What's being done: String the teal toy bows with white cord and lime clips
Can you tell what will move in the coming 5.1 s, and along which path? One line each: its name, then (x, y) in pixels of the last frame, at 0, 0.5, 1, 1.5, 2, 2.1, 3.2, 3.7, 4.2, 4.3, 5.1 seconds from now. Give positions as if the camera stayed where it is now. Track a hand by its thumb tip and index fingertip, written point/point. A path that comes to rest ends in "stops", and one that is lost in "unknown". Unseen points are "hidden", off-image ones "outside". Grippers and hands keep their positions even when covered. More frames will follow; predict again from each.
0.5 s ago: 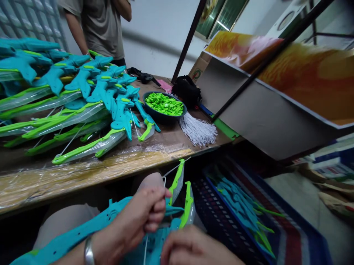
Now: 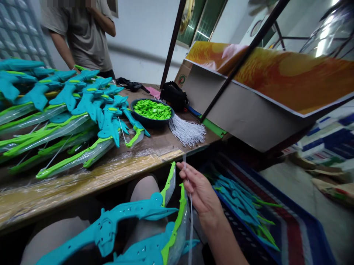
teal toy bow with lime limbs: (106, 230) (152, 210) (178, 203) (182, 209) (182, 208) (182, 208) (144, 223) (139, 217) (133, 210) (116, 223) (72, 255)
white cord: (191, 213) (207, 214) (203, 174) (206, 179) (204, 176) (203, 175) (182, 159) (140, 177) (45, 217) (10, 228) hidden
right hand: (182, 169)/(181, 164) (193, 180)/(190, 186) (200, 172)/(197, 178) (201, 175)/(199, 180) (198, 173)/(196, 176) (198, 172)/(196, 176) (185, 166)/(189, 159) unknown

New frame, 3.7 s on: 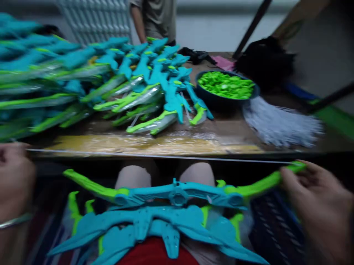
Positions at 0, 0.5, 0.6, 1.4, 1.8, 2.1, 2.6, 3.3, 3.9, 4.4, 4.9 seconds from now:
teal toy bow with lime limbs: (187, 194) (173, 187) (156, 190) (108, 197) (58, 226) (49, 230) (40, 231) (53, 228) (78, 199) (81, 200) (85, 199)
white cord: (206, 159) (131, 160) (116, 159) (29, 182) (9, 204) (11, 207) (15, 211) (66, 174) (6, 164) (83, 171) (88, 174)

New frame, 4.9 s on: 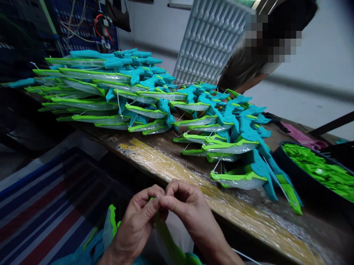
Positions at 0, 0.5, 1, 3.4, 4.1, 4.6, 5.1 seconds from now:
teal toy bow with lime limbs: (173, 247) (172, 246) (174, 248) hidden outside (321, 261) (330, 196)
white cord: (243, 255) (236, 246) (244, 242) hidden (239, 227) (266, 187) (314, 117)
right hand: (159, 197)/(169, 204) (169, 200)/(165, 211) (174, 196)/(172, 205) (301, 155)/(305, 154) (292, 156)/(296, 155) (319, 157)/(317, 157) outside

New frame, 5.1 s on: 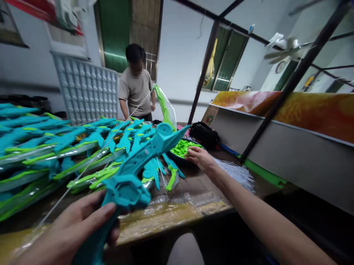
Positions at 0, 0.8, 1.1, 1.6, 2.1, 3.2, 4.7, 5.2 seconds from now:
teal toy bow with lime limbs: (126, 191) (146, 177) (139, 182) (134, 181) (134, 189) (127, 179) (131, 174) (148, 205)
white cord: (97, 153) (78, 162) (70, 166) (67, 169) (70, 177) (83, 162) (152, 192) (172, 262)
lime hexagonal clip: hidden (157, 183) (150, 190) (145, 189) (143, 191) (128, 185) hidden hidden
lime hexagonal clip: hidden hidden hidden hidden hidden hidden (145, 186) (158, 214)
left hand: (124, 202)/(125, 199) (156, 192)/(149, 170) (143, 196)/(142, 173) (139, 197)/(144, 176) (141, 196)/(149, 178) (125, 181)/(130, 183) (119, 165)/(143, 196) (137, 181)/(157, 243)
right hand: (187, 146)/(187, 149) (164, 179)/(161, 176) (154, 184)/(152, 184) (154, 182)/(152, 189) (151, 186)/(151, 186) (165, 166)/(164, 163) (154, 186)/(147, 191) (152, 202)/(149, 214)

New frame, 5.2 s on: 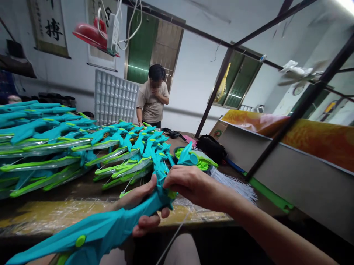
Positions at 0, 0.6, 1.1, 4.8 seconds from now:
teal toy bow with lime limbs: (161, 191) (162, 202) (156, 196) hidden
white cord: (177, 232) (185, 231) (180, 232) hidden
lime hexagonal clip: (171, 194) (166, 198) (159, 189) hidden
left hand: (153, 173)/(167, 217) (156, 182)/(165, 229) (154, 187)/(165, 226) unknown
right hand: (168, 185)/(165, 193) (162, 190)/(165, 201) (162, 188)/(160, 189) (170, 247)/(189, 198)

